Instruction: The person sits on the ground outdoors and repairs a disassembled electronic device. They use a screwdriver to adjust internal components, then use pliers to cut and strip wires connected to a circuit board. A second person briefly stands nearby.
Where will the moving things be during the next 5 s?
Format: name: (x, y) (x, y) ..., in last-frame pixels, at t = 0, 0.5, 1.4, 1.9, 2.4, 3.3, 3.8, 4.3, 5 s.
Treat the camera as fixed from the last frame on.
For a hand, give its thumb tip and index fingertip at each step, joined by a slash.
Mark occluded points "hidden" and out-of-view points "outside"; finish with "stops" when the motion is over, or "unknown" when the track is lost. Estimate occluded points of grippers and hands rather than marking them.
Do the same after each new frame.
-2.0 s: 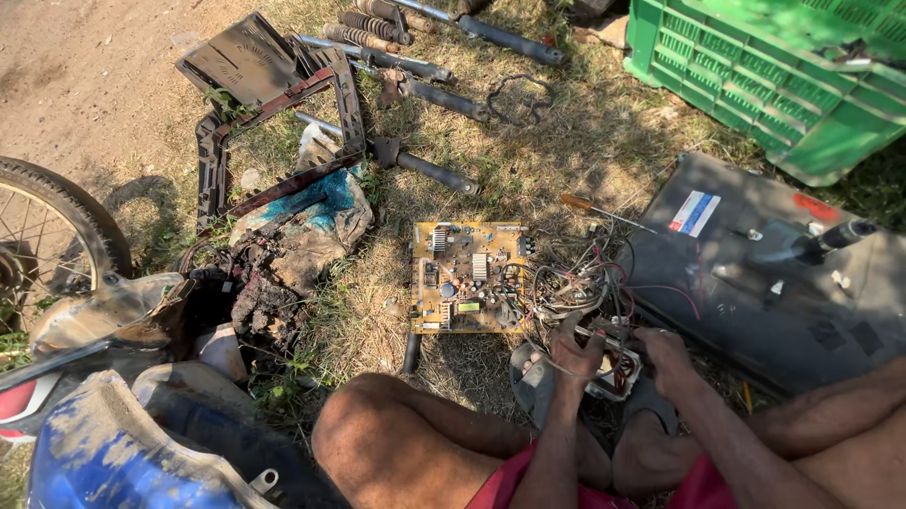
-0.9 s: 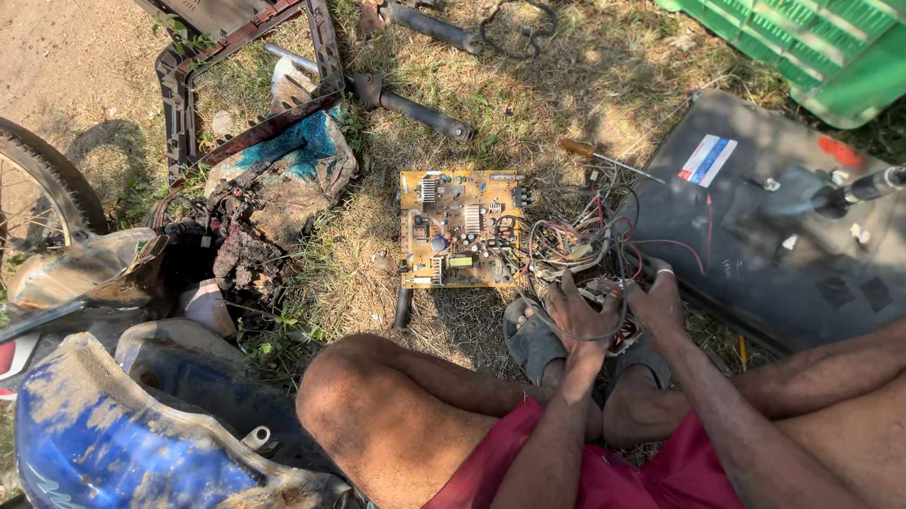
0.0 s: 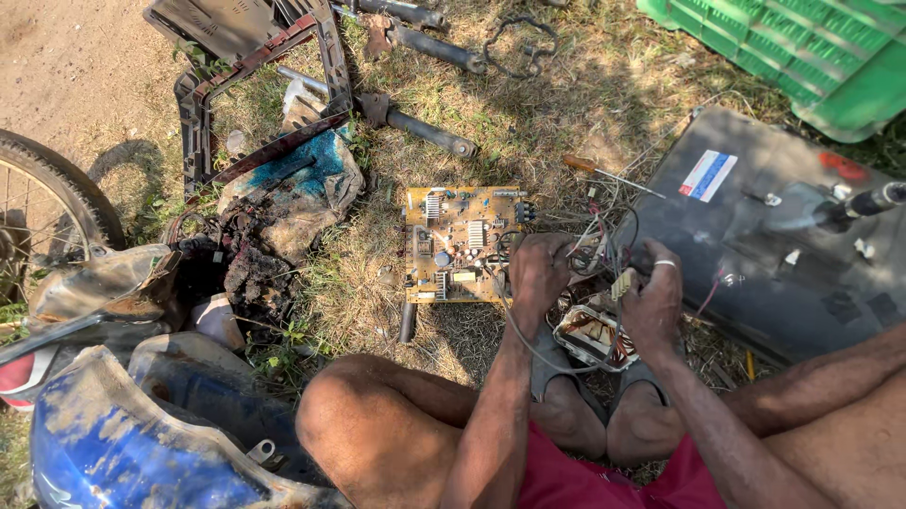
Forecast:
tangled wire bundle: (583, 254) (575, 226) (530, 251) (552, 250) (572, 232) (581, 235) (582, 231) (574, 217) (577, 212)
left hand: (566, 244)/(573, 239) (554, 134)/(556, 132) (512, 291)/(500, 284) (522, 266)/(517, 268) (555, 265)/(561, 254) (609, 276)/(588, 262) (600, 270)/(579, 258) (591, 257)/(571, 243) (595, 256)/(565, 242)
right hand: (629, 273)/(648, 244) (654, 244)/(646, 236) (595, 270)/(595, 264) (570, 304)/(568, 292) (589, 289)/(587, 279) (640, 272)/(638, 264) (664, 186)/(668, 178) (560, 114)/(551, 110) (577, 143)/(580, 123)

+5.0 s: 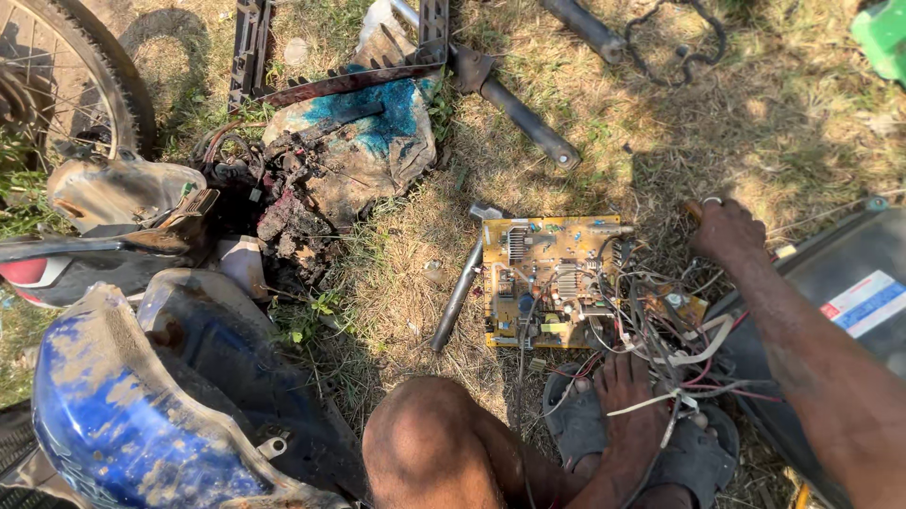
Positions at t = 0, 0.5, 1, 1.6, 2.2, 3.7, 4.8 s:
tangled wire bundle: (665, 328) (657, 361) (675, 386) (658, 379) (666, 367) (673, 394) (673, 394)
long yellow screwdriver with green handle: (803, 495) (803, 495) (803, 495) outside outside (766, 398) outside
left hand: (666, 383)/(637, 352) (668, 431)/(633, 390) outside outside outside outside outside
right hand: (691, 232)/(704, 206) (882, 351)/(900, 293) outside outside outside outside outside

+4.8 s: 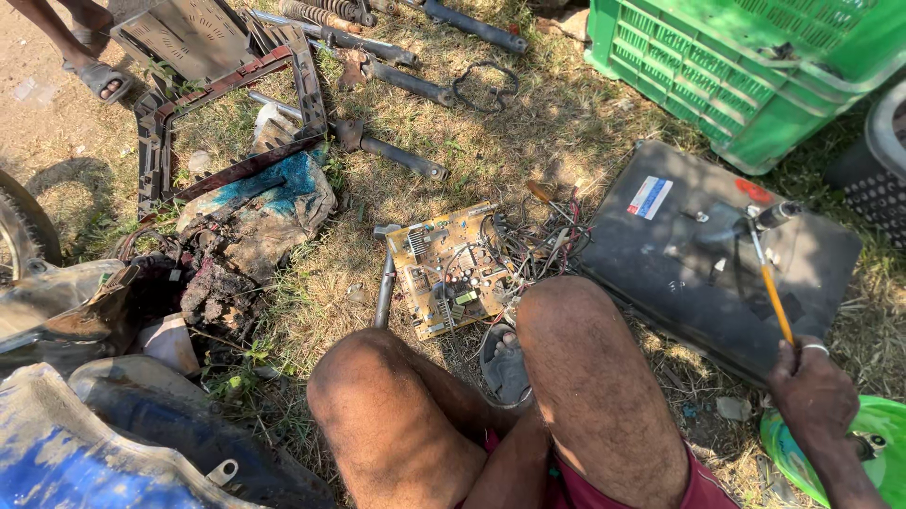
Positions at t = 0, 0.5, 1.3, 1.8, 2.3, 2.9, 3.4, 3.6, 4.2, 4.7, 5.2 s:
long yellow screwdriver with green handle: (776, 300) (791, 294) (762, 295) (719, 293) (798, 267) (717, 295) (801, 269) (730, 291) (668, 343) hidden hidden
left hand: (569, 345)/(589, 319) (566, 343)/(586, 318) (562, 347)/(581, 324) (557, 347)/(575, 325) (545, 345)/(560, 324) (539, 346)/(554, 328) (540, 346)/(556, 328) (538, 336)/(553, 315) (553, 304)/(571, 288) (538, 271)/(549, 280) (169, 83)/(165, 61)
right hand: (782, 345)/(795, 350) (796, 341)/(808, 338) (769, 338)/(776, 331) (757, 335)/(762, 321) (801, 327)/(801, 320) (768, 320)/(774, 317) (778, 321)/(783, 323) (761, 319)/(771, 320) (681, 380)/(691, 371) (456, 126)/(450, 128) outside

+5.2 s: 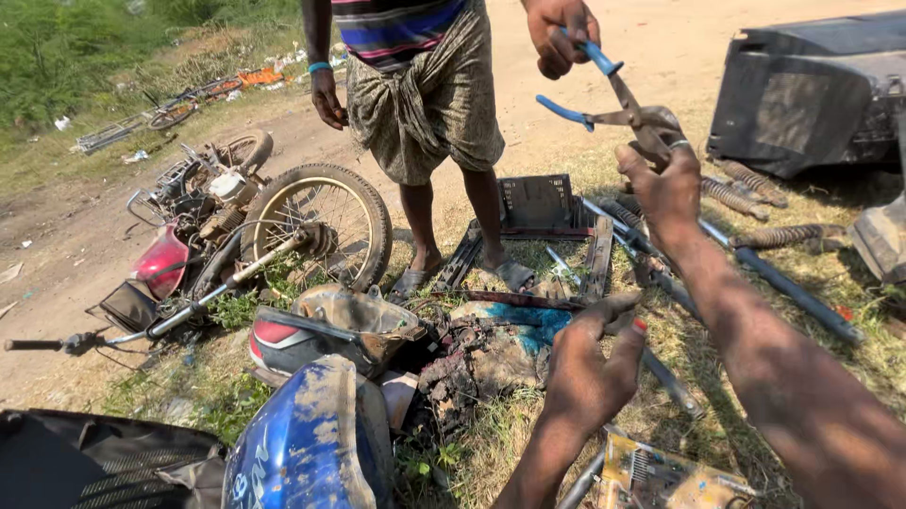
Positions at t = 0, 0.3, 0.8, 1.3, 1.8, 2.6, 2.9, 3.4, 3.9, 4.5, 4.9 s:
blue-handled cutting pliers: (620, 113) (690, 109) outside outside outside outside outside outside outside outside outside
left hand: (638, 326)/(628, 301) (656, 238)/(634, 172) outside outside outside outside outside outside outside outside outside
right hand: (623, 153)/(641, 150) (716, 137)/(710, 126) outside outside outside outside outside outside outside outside outside

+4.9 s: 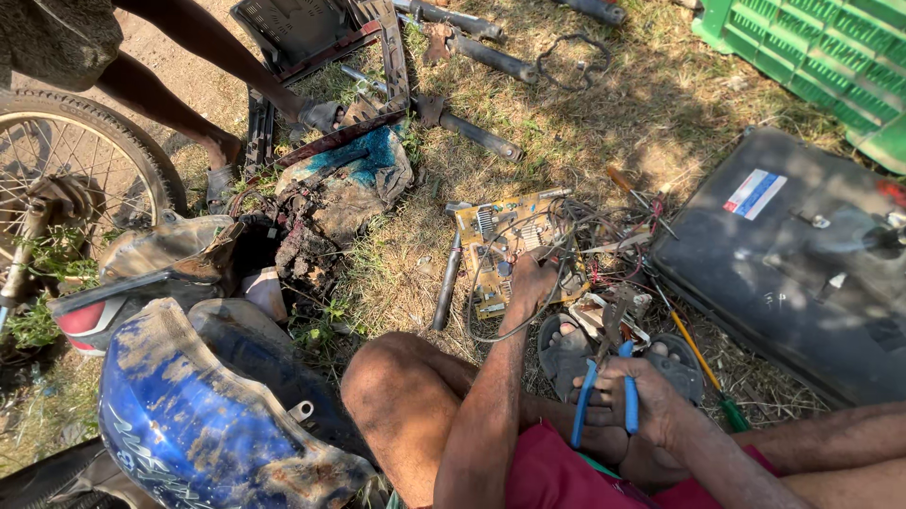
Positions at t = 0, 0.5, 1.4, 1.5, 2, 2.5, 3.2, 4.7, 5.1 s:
tangled wire bundle: (597, 243) (593, 253) (650, 211) (629, 134) (580, 14) (564, 38) (590, 156) stops
blue-handled cutting pliers: (609, 368) (607, 359) (685, 361) (682, 358) (669, 353) (655, 351) (658, 370) (667, 400) (659, 371)
long black cable: hidden hidden hidden hidden hidden hidden hidden (691, 233) (742, 243)
left hand: (560, 261)/(560, 250) (567, 283)/(569, 290) (632, 162)/(642, 168) (605, 84)/(613, 92) outside outside (618, 252)/(632, 235) (658, 227)/(672, 225) (699, 213)/(708, 246)
right hand: (602, 364)/(593, 369) (599, 369)/(589, 373) (673, 367)/(664, 362) (668, 362)/(653, 362) (659, 360)/(643, 360) (642, 350)/(640, 359) (647, 361)/(638, 373) (673, 379)/(663, 389) (687, 369)/(677, 367)

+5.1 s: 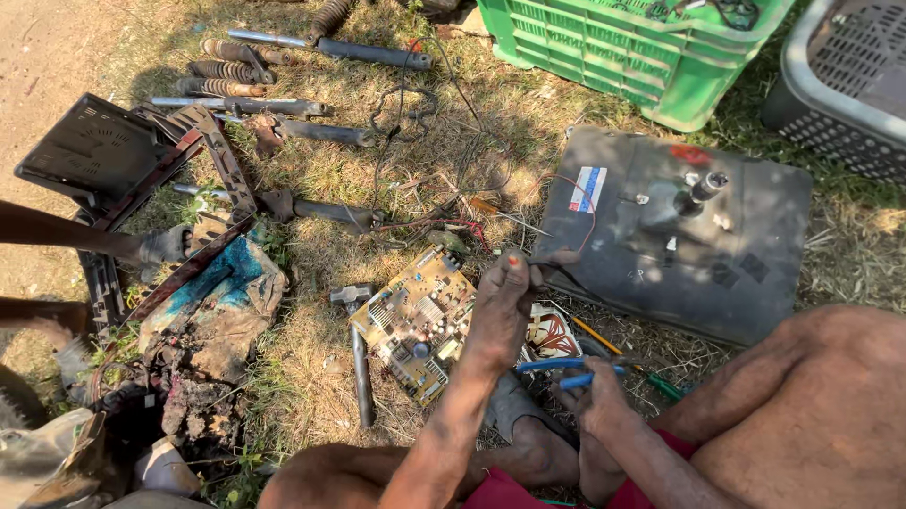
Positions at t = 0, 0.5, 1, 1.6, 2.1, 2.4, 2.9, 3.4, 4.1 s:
tangled wire bundle: (432, 198) (432, 198) (432, 198) (432, 198) (432, 198) (432, 198) (432, 198) (432, 198) (462, 221)
blue-handled cutting pliers: (569, 370) (572, 350) stops
dark grey CRT picture tube: (672, 233) (672, 233) (694, 190) (706, 186) (620, 250) stops
long black cable: (555, 274) (591, 293) (588, 184) (751, 180) (443, 153) (384, 180) (316, 205) (212, 230) (395, 237)
left hand: (510, 263)/(533, 283) (549, 221)/(568, 234) (403, 140)/(447, 167) (679, 195)/(677, 200) (506, 215)/(506, 205) (425, 224)/(432, 151) (352, 222)/(360, 229) (243, 199)/(259, 196) (441, 246)/(434, 225)
right hand: (590, 359)/(582, 359) (608, 306)/(607, 297) (700, 185)/(688, 192) (777, 166)/(754, 181) (707, 13)/(675, 55) unknown

